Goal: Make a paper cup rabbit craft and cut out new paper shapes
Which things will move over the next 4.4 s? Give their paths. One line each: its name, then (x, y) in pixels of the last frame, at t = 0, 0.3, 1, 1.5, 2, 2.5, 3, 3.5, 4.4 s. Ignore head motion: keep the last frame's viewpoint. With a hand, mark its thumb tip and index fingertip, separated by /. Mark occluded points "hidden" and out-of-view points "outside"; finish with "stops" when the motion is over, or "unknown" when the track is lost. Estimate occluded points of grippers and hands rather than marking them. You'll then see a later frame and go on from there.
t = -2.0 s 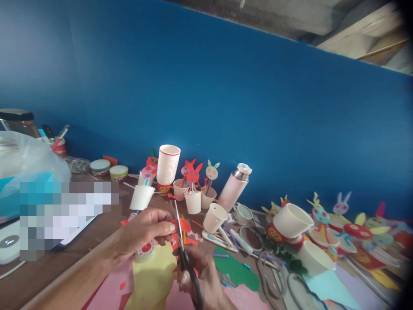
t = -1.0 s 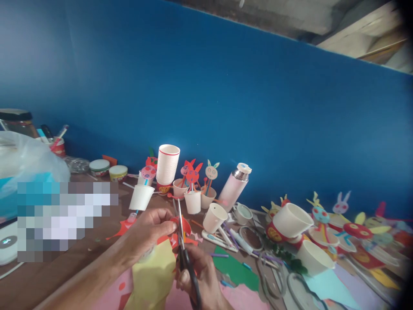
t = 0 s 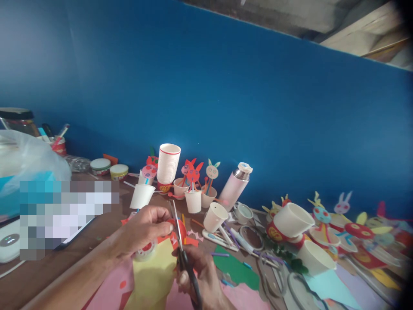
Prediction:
small round red paper cutout: (178, 229) (177, 230) (178, 227) (176, 227) (174, 227) (170, 227) (174, 226) (172, 229) (170, 232)
left hand: (176, 226)/(174, 231) (174, 229)/(164, 234) (180, 226)/(174, 233) (175, 227)/(171, 231) (174, 228)/(168, 233) (174, 228)/(166, 234) (178, 225)/(169, 234) (175, 227)/(166, 236) (173, 231)/(165, 238)

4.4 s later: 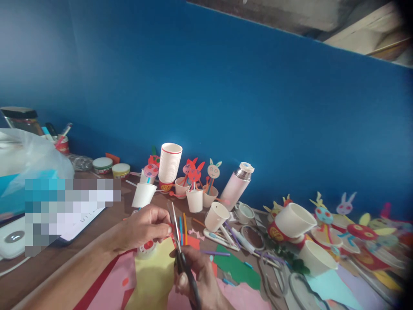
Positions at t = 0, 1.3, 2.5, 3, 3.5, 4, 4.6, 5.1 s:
black-handled scissors: (180, 254) (179, 256) (193, 247) (197, 250) (194, 257) (207, 277) stops
small round red paper cutout: (172, 231) (165, 234) (174, 220) (166, 223) (168, 232) (176, 240) (201, 225) (228, 168)
left hand: (175, 230)/(167, 237) (172, 230)/(162, 236) (177, 219)/(172, 228) (172, 217)/(166, 227) (175, 232)/(167, 242) (178, 235)/(172, 249) unknown
right hand: (179, 282)/(170, 261) (174, 285)/(170, 262) (197, 269)/(192, 250) (204, 266)/(198, 250) (205, 271)/(196, 260) (183, 244)/(176, 244) (207, 226)/(204, 231) (231, 172)/(228, 174)

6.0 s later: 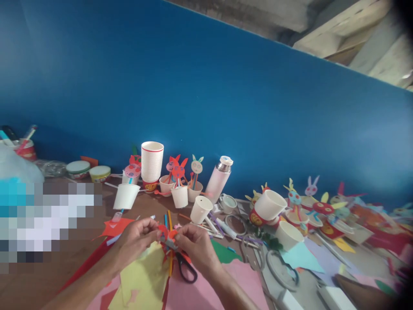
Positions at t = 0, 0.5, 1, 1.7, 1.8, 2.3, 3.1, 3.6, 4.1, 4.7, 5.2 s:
small round red paper cutout: (173, 234) (168, 234) (169, 235) (168, 236) (171, 236) (167, 234) (168, 244) (168, 245) (169, 238) stops
left hand: (165, 229)/(158, 235) (171, 235)/(167, 238) (172, 239)/(170, 240) (170, 234)/(168, 239) (170, 233)/(167, 238) (168, 232)/(163, 240) (164, 231)/(164, 240) (170, 240)/(162, 250) (169, 234)/(160, 246) (170, 235)/(159, 246) (171, 237)/(162, 250)
right hand: (176, 237)/(176, 243) (175, 237)/(175, 245) (177, 238)/(177, 246) (178, 236)/(177, 244) (180, 232)/(179, 241) (177, 234)/(176, 249) (175, 247)/(175, 250) (172, 250)/(170, 252) (170, 251)/(172, 254) (169, 252)/(170, 256) (169, 245)/(172, 255)

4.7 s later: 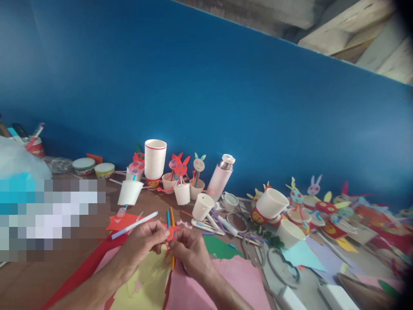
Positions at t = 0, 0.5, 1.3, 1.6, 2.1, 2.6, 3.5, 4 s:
black-handled scissors: (184, 264) (184, 264) (184, 264) (184, 264) (184, 264) (184, 264) (180, 245) (181, 245)
small round red paper cutout: (172, 232) (174, 232) (173, 235) (172, 236) (172, 234) (173, 234) (162, 222) (161, 221)
left hand: (173, 230)/(162, 240) (174, 231)/(165, 244) (170, 233)/(166, 241) (170, 234)/(169, 237) (170, 234)/(167, 240) (171, 236)/(169, 242) (164, 221)/(157, 233) (160, 219)/(155, 229)
right hand: (172, 246)/(172, 249) (172, 239)/(175, 249) (176, 239)/(177, 247) (176, 239)/(178, 249) (173, 238)/(176, 248) (175, 240)/(176, 246) (184, 248)/(185, 245) (191, 256)/(189, 251)

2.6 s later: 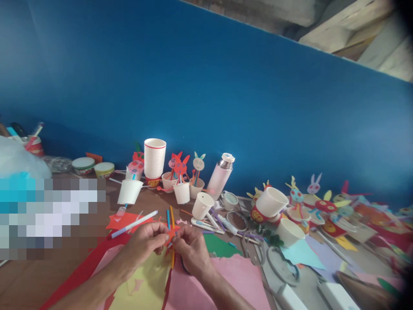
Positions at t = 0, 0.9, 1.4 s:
black-handled scissors: (184, 263) (180, 244) (180, 244)
small round red paper cutout: (172, 232) (162, 221) (160, 220)
left hand: (170, 235)/(169, 241) (163, 220)/(156, 232) (160, 218)/(155, 228)
right hand: (175, 239)/(176, 245) (183, 246)/(184, 244) (191, 255)/(188, 250)

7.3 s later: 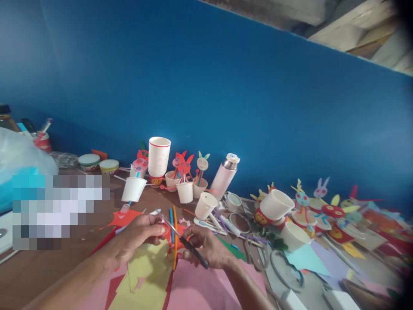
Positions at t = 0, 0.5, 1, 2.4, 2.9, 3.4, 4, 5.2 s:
black-handled scissors: (184, 241) (186, 232) (178, 243) (188, 226) (177, 237) (176, 239) (176, 239) (175, 243)
small round red paper cutout: (166, 232) (171, 254) (172, 252) (174, 231) (166, 224) (166, 226) (167, 226) (163, 229)
left hand: (169, 228)/(166, 232) (171, 253)/(169, 256) (166, 262)/(170, 266) (175, 230)/(171, 240) (169, 219)/(164, 229) (170, 222)/(165, 230) (170, 223)/(165, 230) (166, 226)/(164, 230)
right hand: (181, 256)/(184, 244) (177, 259)/(184, 234) (179, 265)/(175, 243) (178, 241)/(184, 228) (182, 254)/(173, 249) (179, 257)/(172, 244) (178, 257)/(172, 245) (175, 260)/(175, 248)

